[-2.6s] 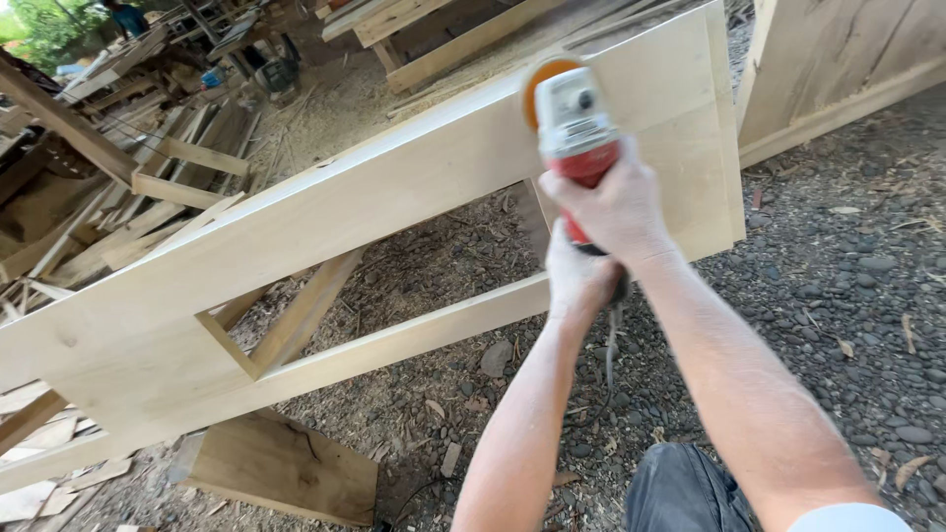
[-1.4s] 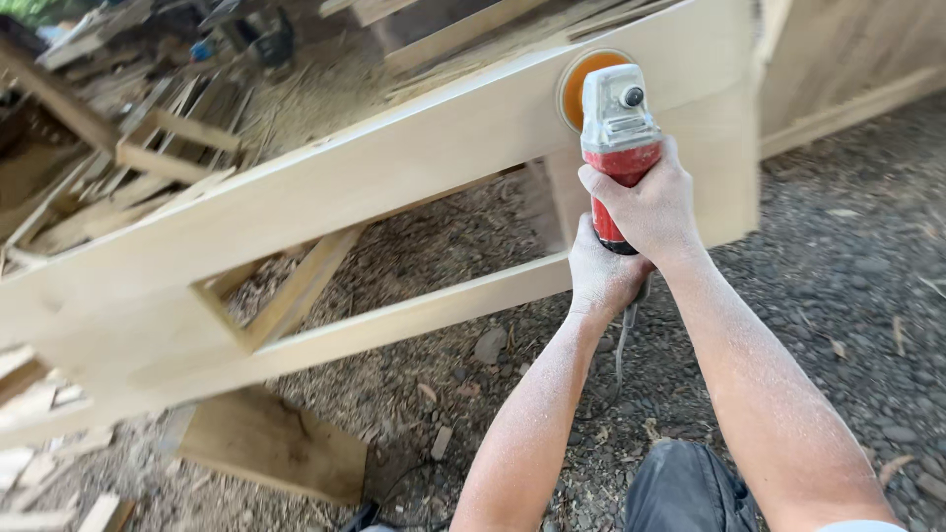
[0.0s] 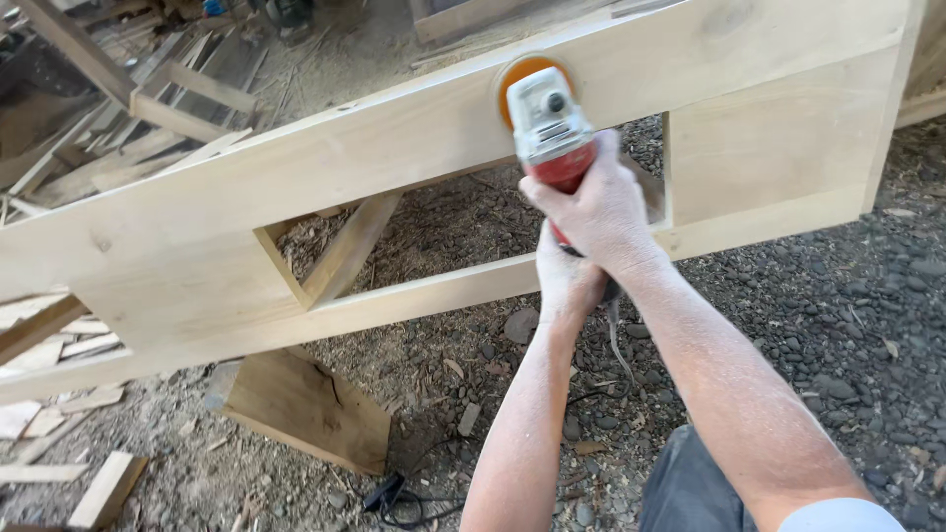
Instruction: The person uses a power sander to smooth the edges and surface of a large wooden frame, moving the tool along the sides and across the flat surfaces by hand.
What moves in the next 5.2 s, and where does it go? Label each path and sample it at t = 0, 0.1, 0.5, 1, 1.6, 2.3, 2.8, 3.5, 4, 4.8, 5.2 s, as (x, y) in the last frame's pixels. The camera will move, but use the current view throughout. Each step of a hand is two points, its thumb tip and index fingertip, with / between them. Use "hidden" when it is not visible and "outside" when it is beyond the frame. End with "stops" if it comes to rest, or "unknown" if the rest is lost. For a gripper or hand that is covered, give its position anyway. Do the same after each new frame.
red and silver power sander with orange disc: (554, 148) (598, 133) (635, 139) (389, 217) (410, 251) (595, 201) (393, 255) (372, 260) (559, 221) (350, 279) (409, 283)
left hand: (624, 228)/(584, 202) (656, 223)/(616, 202) (674, 253)/(618, 221) (454, 288)/(432, 264) (475, 306)/(458, 281) (612, 295)/(575, 271) (431, 317)/(414, 286) (428, 315)/(418, 289) (572, 311)/(542, 287) (405, 336)/(394, 315) (466, 349)/(449, 330)
right hand: (530, 185)/(585, 151) (565, 172)/(621, 141) (596, 163)/(649, 136) (352, 254)/(401, 217) (380, 282)/(426, 253) (548, 224)/(599, 195) (361, 284)/(407, 260) (338, 288)/(389, 265) (509, 240)/(562, 216) (314, 307)/(362, 284) (374, 308)/(420, 280)

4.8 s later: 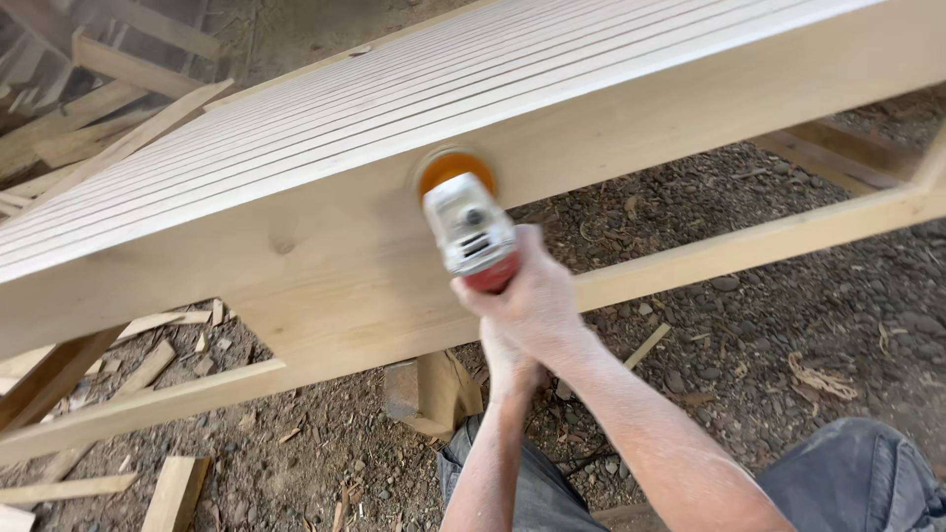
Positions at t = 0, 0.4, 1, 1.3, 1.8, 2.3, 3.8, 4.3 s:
red and silver power sander with orange disc: (477, 244) (553, 240) (822, 169) (924, 125) (714, 153) (500, 208) outside outside
left hand: (549, 301)/(519, 277) (618, 306)/(582, 285) (877, 267)/(798, 213) (925, 244)/(838, 211) (757, 250)/(697, 226) (584, 273)/(542, 245) outside outside
right hand: (460, 285)/(503, 249) (547, 279)/(588, 236) (785, 209)/(835, 175) (884, 153)/(920, 115) (677, 193)/(730, 159) (489, 248)/(532, 215) outside outside

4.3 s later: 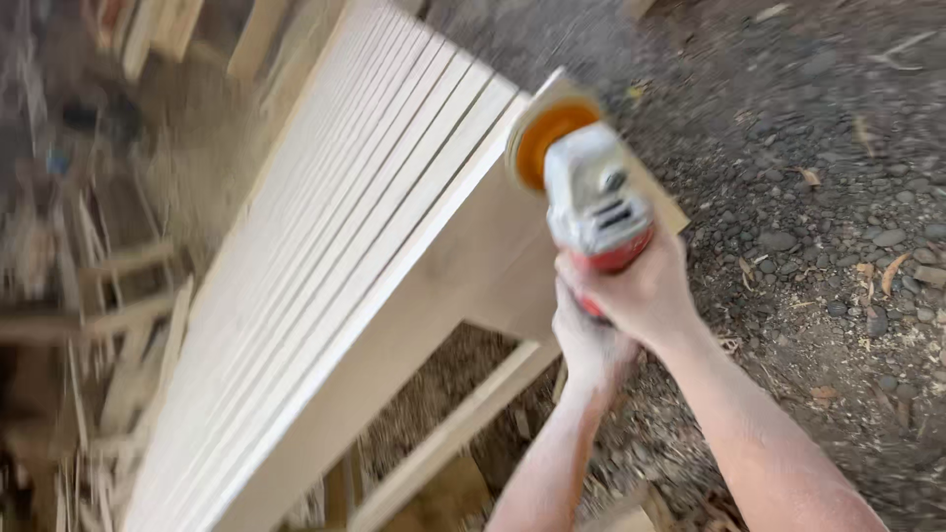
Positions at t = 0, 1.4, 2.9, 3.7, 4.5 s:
red and silver power sander with orange disc: (597, 207) (497, 289) (552, 324) (434, 469) outside
left hand: (641, 286)/(585, 254) (542, 366)/(501, 339) (587, 391)/(542, 358) (473, 517)/(446, 486) outside
right hand: (564, 264)/(599, 209) (474, 330)/(505, 288) (526, 362)/(560, 325) (401, 518)/(434, 467) outside

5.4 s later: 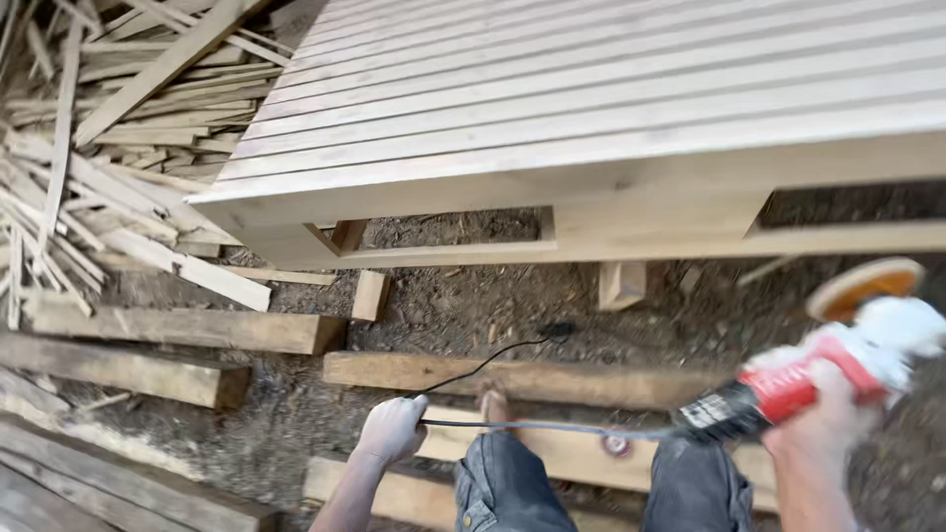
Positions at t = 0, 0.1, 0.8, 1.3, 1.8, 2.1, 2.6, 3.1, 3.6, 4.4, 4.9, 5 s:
red and silver power sander with orange disc: (820, 366) (764, 373) (643, 315) (716, 207) (738, 195) (695, 193) (683, 189) (664, 173) (594, 174) (744, 161) (727, 167) (729, 164)
left hand: (418, 426)/(416, 415) (391, 419)/(393, 405) (612, 375)/(600, 322) (652, 283)/(638, 236) (667, 266)/(659, 215) (630, 258)/(619, 217) (632, 260)/(621, 214) (623, 249)/(609, 208) (588, 240)/(581, 195) (693, 253)/(672, 207) stops
right hand: (808, 371)/(829, 358) (751, 376)/(789, 354) (617, 314)/(632, 303) (687, 206)/(713, 201) (710, 189)/(734, 186) (665, 190)/(688, 180) (648, 187)/(673, 180) (628, 173)/(657, 168) (560, 182)/(604, 176) (704, 162)/(740, 154) (686, 173)/(730, 162) (683, 176)/(726, 167)

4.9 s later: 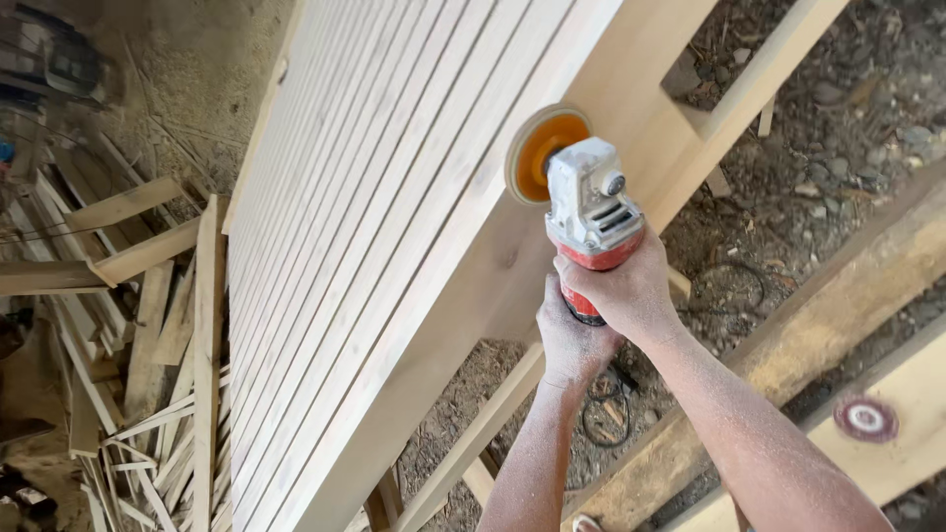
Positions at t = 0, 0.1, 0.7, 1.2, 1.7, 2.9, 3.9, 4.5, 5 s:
red and silver power sander with orange disc: (590, 219) (589, 214) (588, 240) (548, 195) outside (509, 162) (506, 202) outside (519, 189)
left hand: (635, 298)/(582, 274) (636, 302)/(584, 276) (636, 293)/(592, 262) (612, 232)/(583, 207) (760, 56)/(678, 39) (621, 179)/(570, 163) (619, 195)/(566, 184) (764, 79)/(675, 64) (613, 243)/(554, 204)
right hand: (562, 261)/(587, 217) (563, 262)/(589, 221) (572, 295)/(597, 240) (549, 254)/(563, 191) outside (522, 230)/(537, 157) (531, 257)/(539, 183) (639, 57)/outside (516, 252)/(533, 176)

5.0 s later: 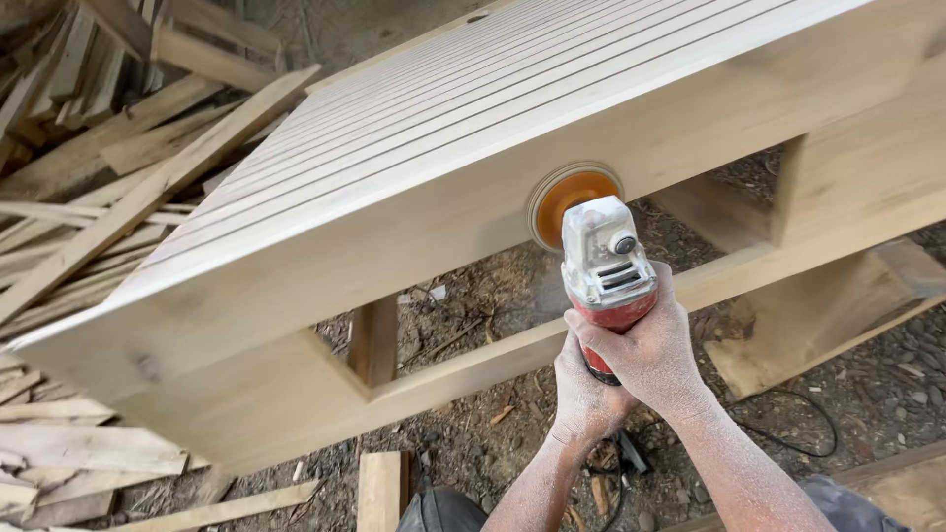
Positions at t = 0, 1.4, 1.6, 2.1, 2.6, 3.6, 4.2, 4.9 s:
red and silver power sander with orange disc: (605, 276) (802, 152) (770, 145) (518, 230) (240, 314) (481, 226) (468, 221) (127, 363)
left hand: (660, 363)/(612, 309) (831, 275)/(758, 232) (811, 272)/(742, 231) (571, 339)/(539, 286) (333, 376)/(327, 338) (550, 322)/(518, 261) (512, 329)/(494, 285) (230, 405)/(246, 379)
right hand: (574, 321)/(621, 273) (752, 187)/(792, 145) (727, 181)/(765, 144) (483, 279)/(531, 234) (217, 376)/(262, 321) (456, 279)/(504, 231) (435, 265)/(482, 224) (105, 433)/(155, 369)

